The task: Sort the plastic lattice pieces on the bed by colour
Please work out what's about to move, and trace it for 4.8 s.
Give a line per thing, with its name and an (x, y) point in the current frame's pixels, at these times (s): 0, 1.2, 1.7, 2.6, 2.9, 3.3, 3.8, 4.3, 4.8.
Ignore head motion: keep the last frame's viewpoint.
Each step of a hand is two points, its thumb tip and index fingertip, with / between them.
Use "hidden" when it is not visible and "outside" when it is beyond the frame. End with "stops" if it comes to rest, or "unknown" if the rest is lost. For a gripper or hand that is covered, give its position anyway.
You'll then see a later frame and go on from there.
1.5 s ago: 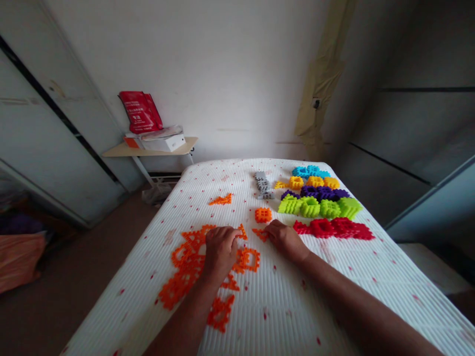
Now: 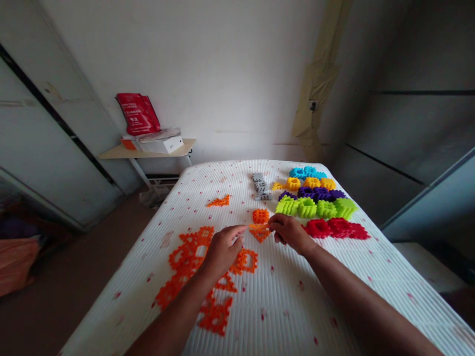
orange triangular lattice piece: (220, 202) (220, 202) (220, 202) (226, 198) (243, 225) (253, 225) (261, 227) (260, 232) (260, 232)
left hand: (241, 239)/(248, 229) (249, 238)/(257, 230) (244, 234)/(251, 224) (225, 202)/(227, 205) (244, 226)/(243, 230) (254, 231)/(252, 232) (238, 233)/(240, 232) (245, 237)/(252, 228) (244, 240)/(252, 224)
right hand: (272, 226)/(270, 227) (271, 226)/(269, 229) (272, 229)/(269, 230) (268, 238)/(262, 237) (267, 229)/(262, 226) (260, 235)/(260, 232) (273, 223)/(269, 224) (270, 227)/(268, 227) (271, 225)/(269, 231)

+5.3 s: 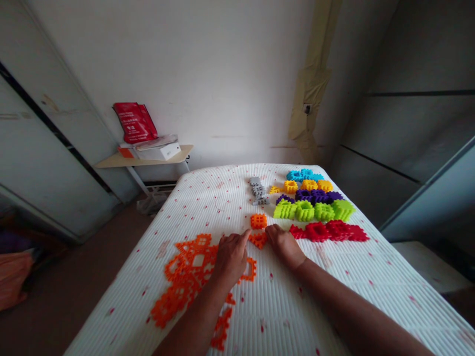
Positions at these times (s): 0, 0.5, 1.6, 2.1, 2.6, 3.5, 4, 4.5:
orange square frame piece: (249, 269) (249, 269) (262, 268) (263, 272) stops
orange triangular lattice piece: hidden (230, 250) (230, 250) (230, 250) (228, 249) (256, 254) (255, 257) (258, 260)
left hand: (241, 247)/(250, 230) (221, 238)/(230, 222) (207, 240)/(215, 230) (215, 249)/(223, 244) (223, 251)/(224, 250) (246, 259)/(255, 255) (243, 255)/(243, 253) (247, 254)/(243, 254)
right hand: (271, 233)/(268, 238) (261, 248)/(258, 246) (266, 262)/(261, 254) (267, 279)/(268, 269) (267, 263)/(269, 259) (265, 254)/(265, 252) (265, 255)/(266, 251) (259, 267)/(253, 252)

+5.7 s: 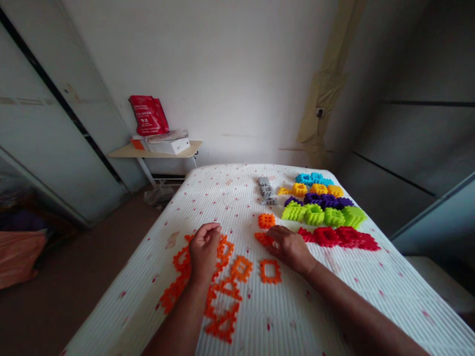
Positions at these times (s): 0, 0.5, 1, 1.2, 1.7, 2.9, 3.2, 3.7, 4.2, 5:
orange triangular lattice piece: (225, 246) (222, 244) (219, 228) (226, 226) (246, 246) (260, 251) (261, 252) (266, 237) stops
left hand: (218, 229)/(218, 227) (222, 248)/(221, 236) (224, 232)/(221, 222) (217, 225)/(223, 227) (242, 238)/(240, 250) (251, 249)/(253, 250) (252, 248)/(254, 246) (234, 233)/(234, 232) (232, 233)/(233, 232) (238, 278)/(248, 260)
right hand: (271, 245)/(267, 240) (274, 242)/(269, 239) (277, 244)/(270, 240) (279, 241)/(272, 237) (275, 245)/(267, 239) (270, 261)/(262, 242) (268, 261)/(261, 243) (275, 246)/(268, 234) (273, 246)/(266, 235) (293, 234)/(288, 231)

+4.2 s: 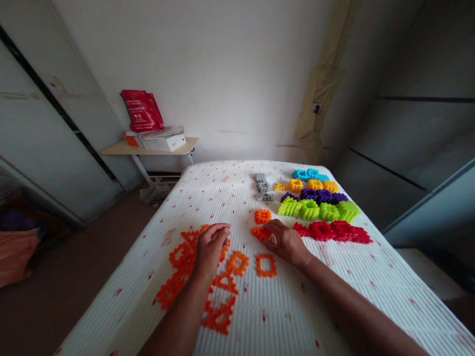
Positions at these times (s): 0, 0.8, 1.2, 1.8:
orange square piece with round hole: (237, 263) (239, 265) (240, 247) (251, 240)
left hand: (228, 229)/(230, 227) (235, 272)/(244, 255) (237, 257)/(240, 234) (249, 248)/(241, 225)
right hand: (269, 241)/(262, 230) (289, 229)/(283, 225) (283, 231)/(277, 228) (258, 237)/(258, 232)

